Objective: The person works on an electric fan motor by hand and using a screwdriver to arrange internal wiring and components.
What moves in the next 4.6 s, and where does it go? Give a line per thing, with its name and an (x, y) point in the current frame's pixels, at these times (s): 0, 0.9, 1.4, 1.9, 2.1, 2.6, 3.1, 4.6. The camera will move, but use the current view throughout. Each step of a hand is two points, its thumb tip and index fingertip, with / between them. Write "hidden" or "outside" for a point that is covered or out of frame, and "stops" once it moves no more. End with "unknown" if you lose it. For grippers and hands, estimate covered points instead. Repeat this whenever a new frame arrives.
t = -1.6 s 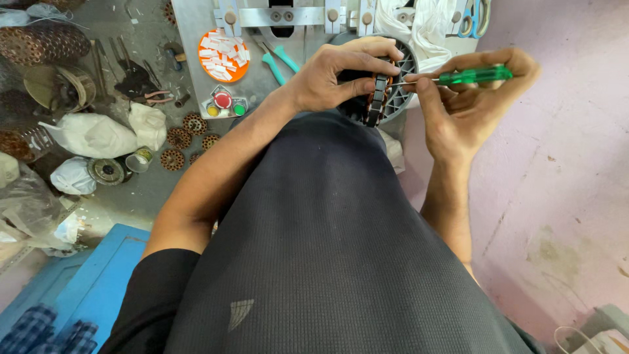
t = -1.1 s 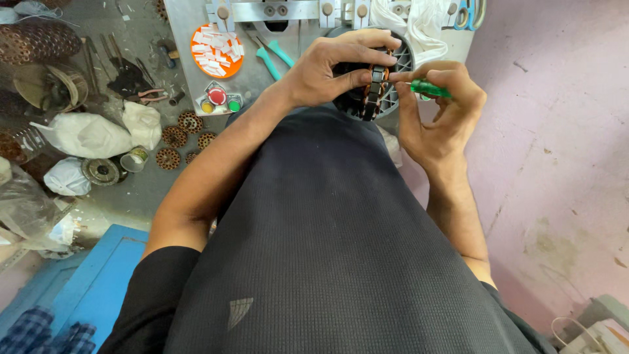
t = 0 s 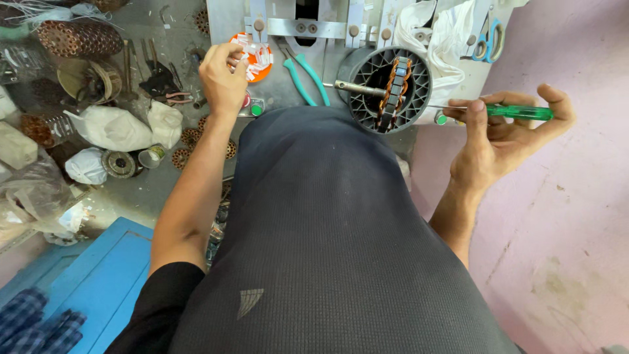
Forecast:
green-handled screwdriver: (499, 110) (443, 119) (414, 123) (418, 134) (429, 134) (426, 136) (423, 123) (443, 105)
small white insulation strip: (239, 57) (372, 116) (388, 114) (395, 114) (407, 106) (409, 102) (405, 96) (404, 106)
left hand: (246, 61)/(239, 47) (365, 115)/(365, 106) (382, 117)/(383, 107) (389, 115)/(392, 107) (391, 111)/(405, 85) (392, 108)/(413, 87) (396, 97)/(414, 80) (386, 113)/(417, 71)
right hand: (475, 101)/(535, 93) (378, 117)/(386, 111) (394, 115)/(402, 107) (396, 117)/(404, 115) (408, 110)/(420, 107) (410, 108)/(418, 107) (408, 104)/(411, 100) (405, 101)/(426, 88)

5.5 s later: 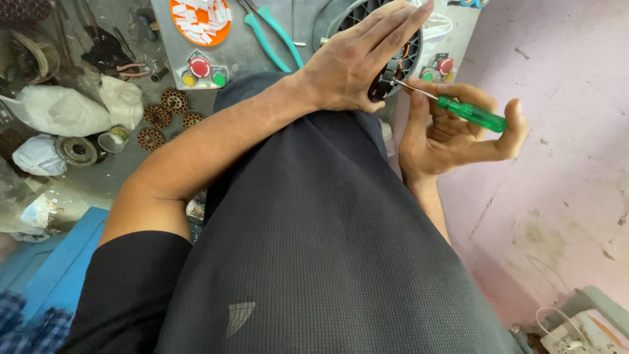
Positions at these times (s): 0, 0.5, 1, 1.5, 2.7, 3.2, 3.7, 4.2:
green-handled screwdriver: (457, 107) (423, 108) (466, 118) (437, 117) (487, 46) (478, 74) (440, 73) (450, 74)
copper-wound stator with dark rim and shaft: (387, 74) (383, 79) (403, 58) (396, 66) (401, 69) (398, 49) stops
left hand: (378, 86)/(418, 10) (377, 98)/(419, 18) (388, 89)/(424, 17) (390, 72)/(415, 48) (400, 67)/(420, 47) (245, 20)/(240, 11) (223, 21)/(216, 13) (215, 24)/(213, 10)
right hand: (420, 88)/(512, 104) (399, 86)/(450, 99) (441, 93)/(520, 123) (422, 95)/(459, 127) (441, 53)/(508, 38) (473, 52)/(480, 34) (425, 59)/(426, 47) (435, 57)/(438, 47)

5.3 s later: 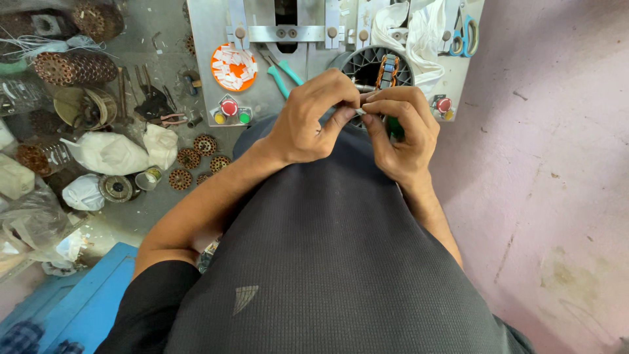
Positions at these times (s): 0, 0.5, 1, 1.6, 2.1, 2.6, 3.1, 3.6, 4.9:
green-handled screwdriver: (394, 128) (406, 122) (404, 126) (423, 122) (413, 110) (438, 100) (434, 92) (440, 93) (435, 100)
small white insulation strip: (360, 112) (380, 106) (379, 108) (402, 94) (400, 90) (401, 98) (399, 99) hidden hidden
left hand: (354, 108)/(352, 104) (374, 110)/(376, 99) (374, 108)/(373, 99) (384, 89)/(411, 65) (393, 87)/(406, 74) (389, 97)/(409, 72) (383, 108)/(408, 76) (385, 133)/(413, 48) (388, 89)/(405, 68)
right hand: (364, 110)/(371, 105) (385, 107)/(391, 104) (382, 108)/(391, 104) (403, 96)/(412, 94) (401, 95)/(403, 91) (404, 100)/(410, 92) (398, 97)/(409, 91) (429, 86)/(458, 62) (412, 94)/(454, 101)

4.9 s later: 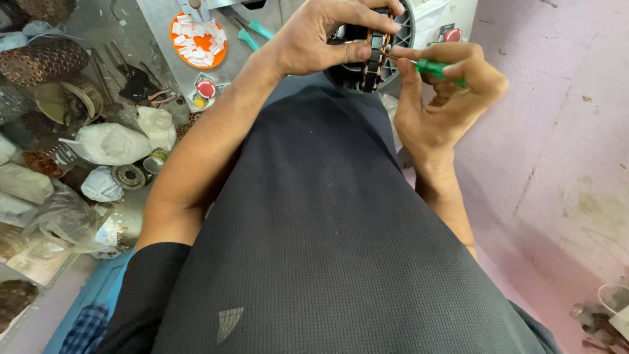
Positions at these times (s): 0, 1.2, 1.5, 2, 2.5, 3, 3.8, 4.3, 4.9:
green-handled screwdriver: (432, 69) (501, 63) (428, 62) (419, 60) (423, 54) (388, 99) (434, 96) (428, 82) (380, 86)
copper-wound stator with dark rim and shaft: (374, 54) (346, 73) stops
small white insulation strip: hidden hidden hidden hidden (201, 37) (335, 81) (392, 71) (386, 65) (337, 69)
left hand: (374, 57)/(393, 27) (291, 28)/(284, 13) (206, 50)/(196, 37) (206, 44)/(195, 33) (201, 41)/(195, 37) (326, 82)/(318, 75) outside outside (328, 73)/(324, 63)
right hand: (405, 62)/(456, 71) (484, 37)/(521, 22) (415, 48)/(419, 35) (405, 48)/(414, 35) (410, 43)/(413, 34) (341, 82)/(353, 70) (402, 69)/(409, 69) (394, 63)/(399, 58) (347, 68)/(355, 61)

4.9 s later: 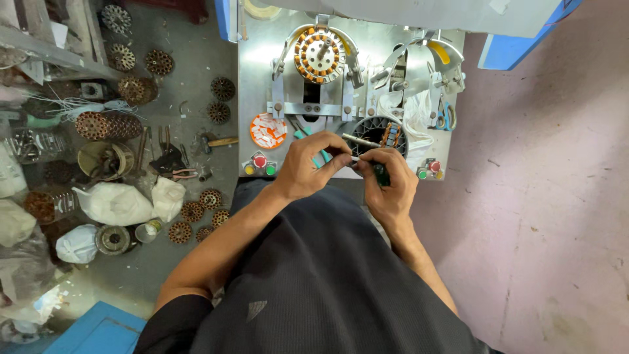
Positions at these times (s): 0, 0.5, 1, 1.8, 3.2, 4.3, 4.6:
green-handled screwdriver: (380, 173) (349, 195) (369, 200) (379, 198) (380, 177) (400, 163) (395, 161)
copper-wound stator with dark rim and shaft: (388, 144) (388, 144) (388, 144) (388, 144) (356, 142) (347, 145) (351, 139)
small white insulation strip: (355, 158) (328, 176) (344, 186) (358, 178) (368, 160) hidden hidden
left hand: (349, 159)/(348, 153) (324, 176)/(324, 170) (340, 186)/(341, 179) (355, 178)/(355, 172) (362, 157)/(371, 149) (351, 170)/(371, 148) (354, 183)/(376, 128)
right hand: (361, 160)/(366, 155) (334, 178)/(339, 174) (350, 186)/(357, 182) (363, 179)/(368, 177) (370, 164)/(373, 159) (365, 165)/(378, 159) (378, 160)/(399, 140)

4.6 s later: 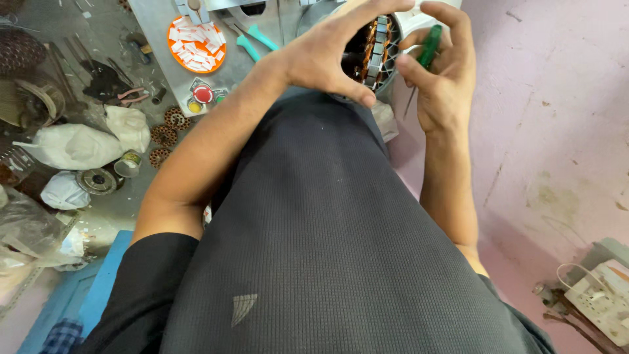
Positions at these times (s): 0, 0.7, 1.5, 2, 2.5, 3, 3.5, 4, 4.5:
green-handled screwdriver: (425, 57) (439, 114) (434, 81) (448, 59) (526, 114) hidden hidden hidden hidden
copper-wound stator with dark rim and shaft: (376, 53) (392, 64) (390, 69) (393, 74) (386, 85) (341, 133) stops
left hand: (368, 99)/(398, 7) (367, 67)/(372, 47) (363, 63)/(357, 54) (366, 64)/(370, 44) (357, 62)/(353, 34) (232, 49)/(225, 39) (215, 38)/(192, 36) (207, 47)/(198, 48) (207, 45)/(201, 51)
right hand: (399, 58)/(432, 20) (413, 93)/(478, 115) (412, 77)/(458, 90) (423, 51)/(511, 18) (431, 102)/(483, 114) (435, 145)/(473, 152) (446, 144)/(479, 147) (459, 144)/(484, 143) (504, 142)/(522, 137)

